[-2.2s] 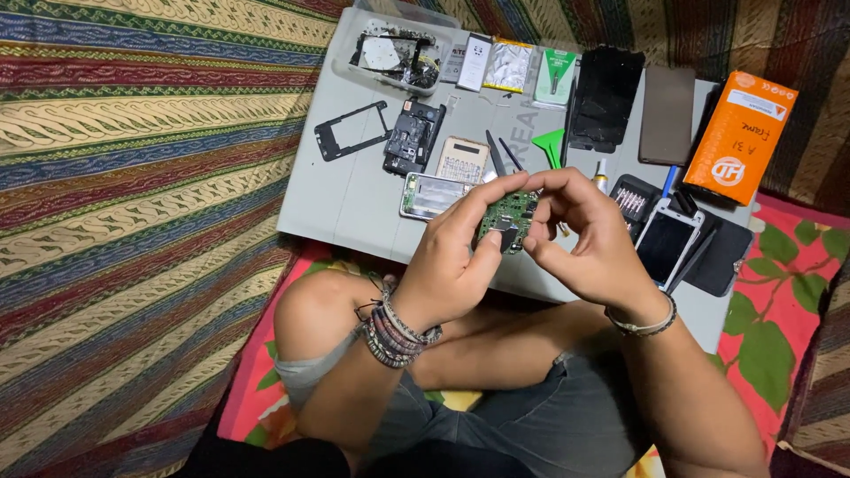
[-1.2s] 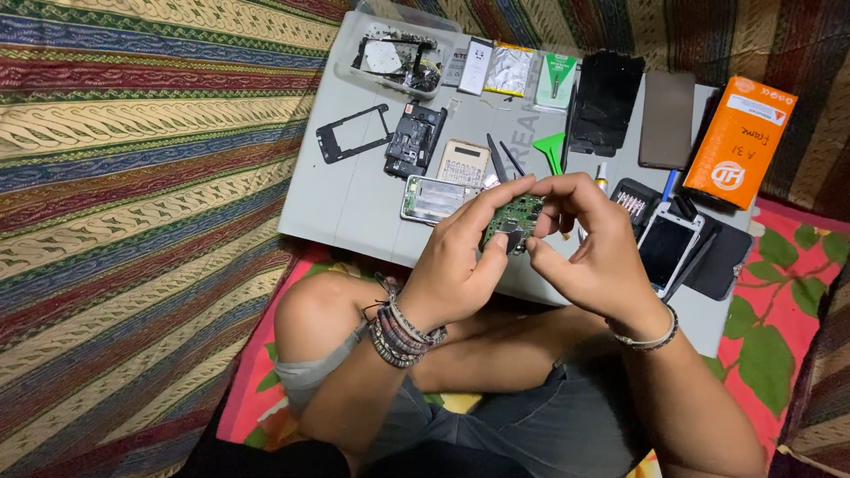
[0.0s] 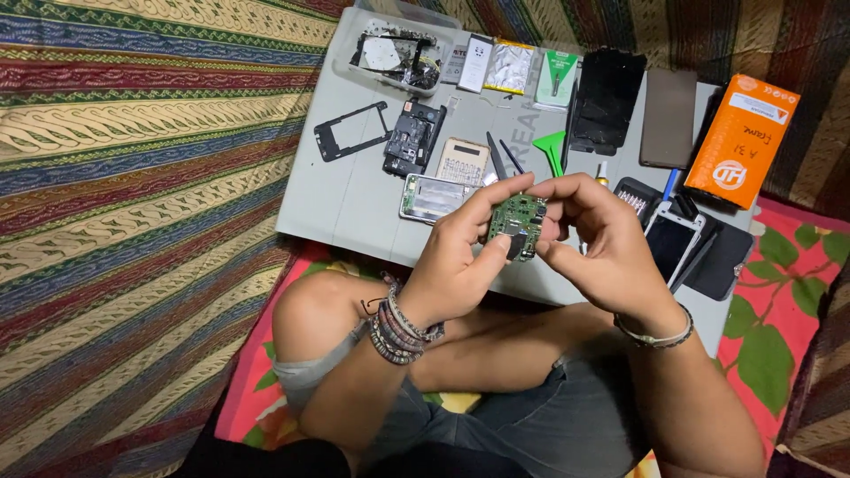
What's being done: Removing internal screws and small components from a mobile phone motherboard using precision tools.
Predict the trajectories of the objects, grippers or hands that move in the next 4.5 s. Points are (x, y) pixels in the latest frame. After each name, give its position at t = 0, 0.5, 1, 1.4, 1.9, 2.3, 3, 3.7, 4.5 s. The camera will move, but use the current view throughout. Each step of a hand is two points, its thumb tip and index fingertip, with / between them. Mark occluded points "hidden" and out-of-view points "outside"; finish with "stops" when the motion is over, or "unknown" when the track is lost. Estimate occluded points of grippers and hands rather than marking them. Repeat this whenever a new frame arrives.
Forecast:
green phone motherboard: (517, 224) (516, 223) (515, 222) (516, 223) (519, 222) (520, 223) (512, 219) (515, 216) (505, 208)
left hand: (500, 237)/(530, 175) (500, 236)/(528, 175) (497, 239)/(522, 174) (500, 241)/(525, 176) (503, 237)/(525, 171) (505, 234)/(530, 172) (496, 234)/(517, 173) (500, 233)/(524, 169) (493, 227)/(516, 165)
right hand: (538, 248)/(530, 195) (539, 245)/(530, 193) (536, 245)/(529, 193) (539, 246)/(530, 193) (541, 247)/(532, 191) (542, 245)/(532, 191) (532, 243)/(525, 188) (534, 238)/(525, 189) (523, 231)/(517, 181)

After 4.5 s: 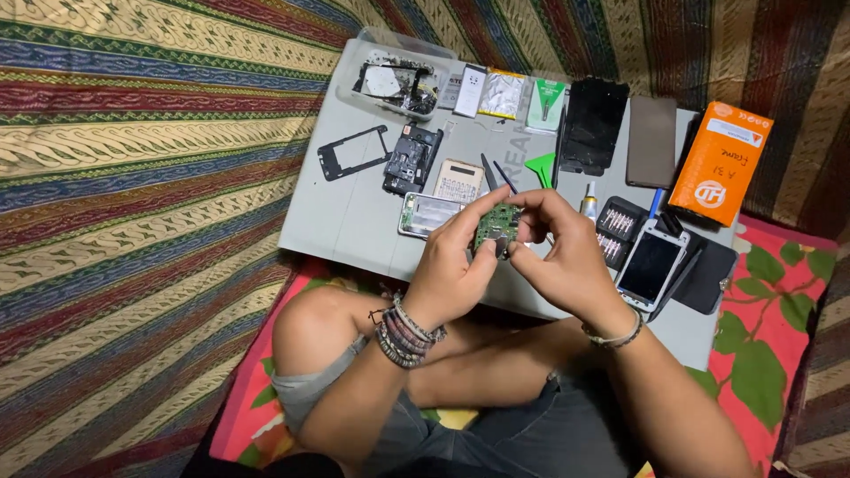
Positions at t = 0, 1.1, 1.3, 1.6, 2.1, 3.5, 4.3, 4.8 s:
green phone motherboard: (497, 228) (494, 224) (490, 222) (478, 216) (477, 217) (485, 216) (475, 210) (475, 211)
left hand: (485, 245)/(506, 188) (484, 238)/(502, 184) (479, 237)/(495, 184) (477, 229)/(479, 172) (473, 228)/(477, 169) (478, 229)/(483, 173) (472, 224)/(470, 168) (476, 225)/(472, 167)
right hand: (515, 250)/(508, 203) (507, 242)/(502, 200) (506, 240)/(501, 198) (504, 228)/(497, 201) (505, 230)/(502, 216) (505, 228)/(502, 228) (505, 232)/(502, 223) (501, 231)/(500, 221)

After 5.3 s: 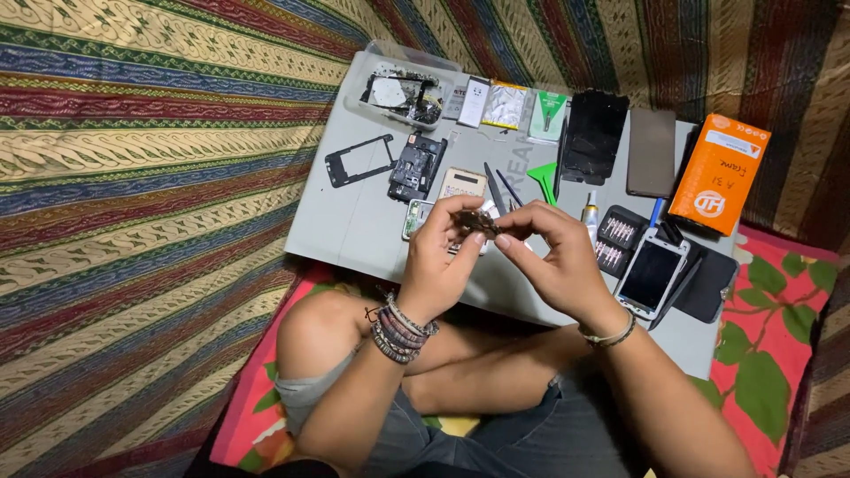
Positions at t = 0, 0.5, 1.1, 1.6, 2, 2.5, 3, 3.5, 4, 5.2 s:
green phone motherboard: (474, 223) (480, 244) (478, 279) (478, 285) (480, 292) (488, 295) (491, 298) (490, 294) (483, 292) (475, 298)
left hand: (478, 233)/(479, 200) (486, 235)/(477, 246) (478, 283)/(490, 281) (496, 319)/(485, 284) (495, 318)/(489, 287) (499, 303)/(506, 304) (502, 304)/(505, 306) (494, 307)/(504, 299) (488, 303)/(499, 291) (479, 304)/(485, 300)
right hand: (496, 240)/(496, 226) (503, 240)/(509, 219) (503, 255)/(496, 257) (501, 261)/(492, 268) (502, 266)/(497, 275) (510, 277)/(502, 282) (505, 283)/(502, 279) (508, 267)/(521, 268) (499, 272)/(505, 275) (495, 289)/(494, 290)

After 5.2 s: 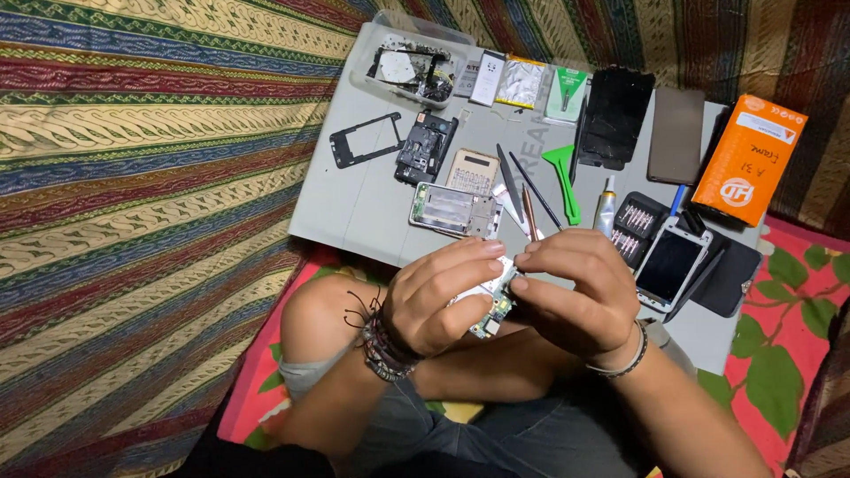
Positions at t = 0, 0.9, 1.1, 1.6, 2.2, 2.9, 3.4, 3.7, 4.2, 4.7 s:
green phone motherboard: (489, 295) (484, 289) (483, 292) (468, 257) (484, 239) (481, 239) (481, 234) (482, 230) (479, 221) (480, 219)
left hand: (493, 302)/(500, 298) (504, 291)/(513, 283) (517, 298)/(507, 272) (478, 267)/(479, 252) (491, 234)/(497, 224) (490, 233)/(498, 226) (488, 232)/(498, 227) (490, 230)/(495, 225) (496, 218)/(496, 219) (499, 217)/(500, 221)
right hand: (510, 285)/(509, 285) (513, 281)/(517, 264) (509, 272)/(512, 256) (489, 265)/(491, 250) (510, 244)/(508, 212) (508, 243)/(507, 214) (508, 238)/(504, 211) (510, 234)/(504, 205) (510, 223)/(509, 198) (505, 229)/(503, 205)

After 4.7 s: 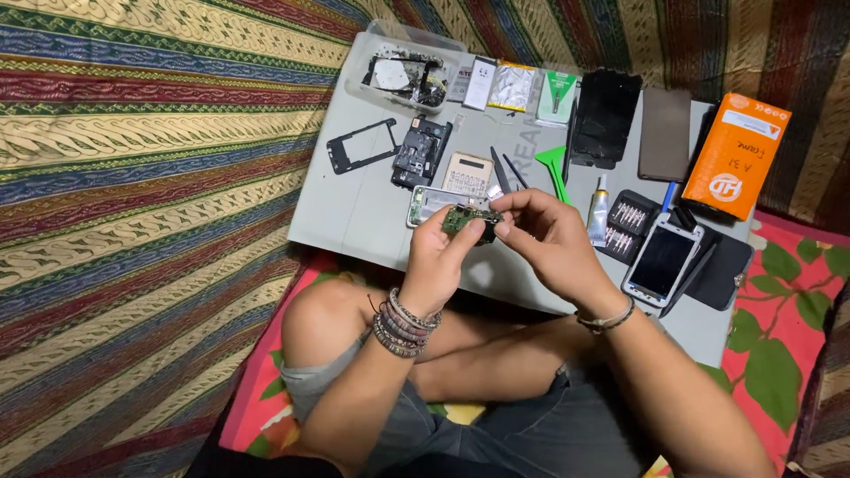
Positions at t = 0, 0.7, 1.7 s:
green phone motherboard: (471, 223) (481, 220) (467, 179)
left hand: (489, 220)/(490, 224) (490, 224)/(488, 229) (472, 194)/(482, 183)
right hand: (496, 232)/(494, 209) (507, 217)/(508, 192) (491, 189)/(489, 173)

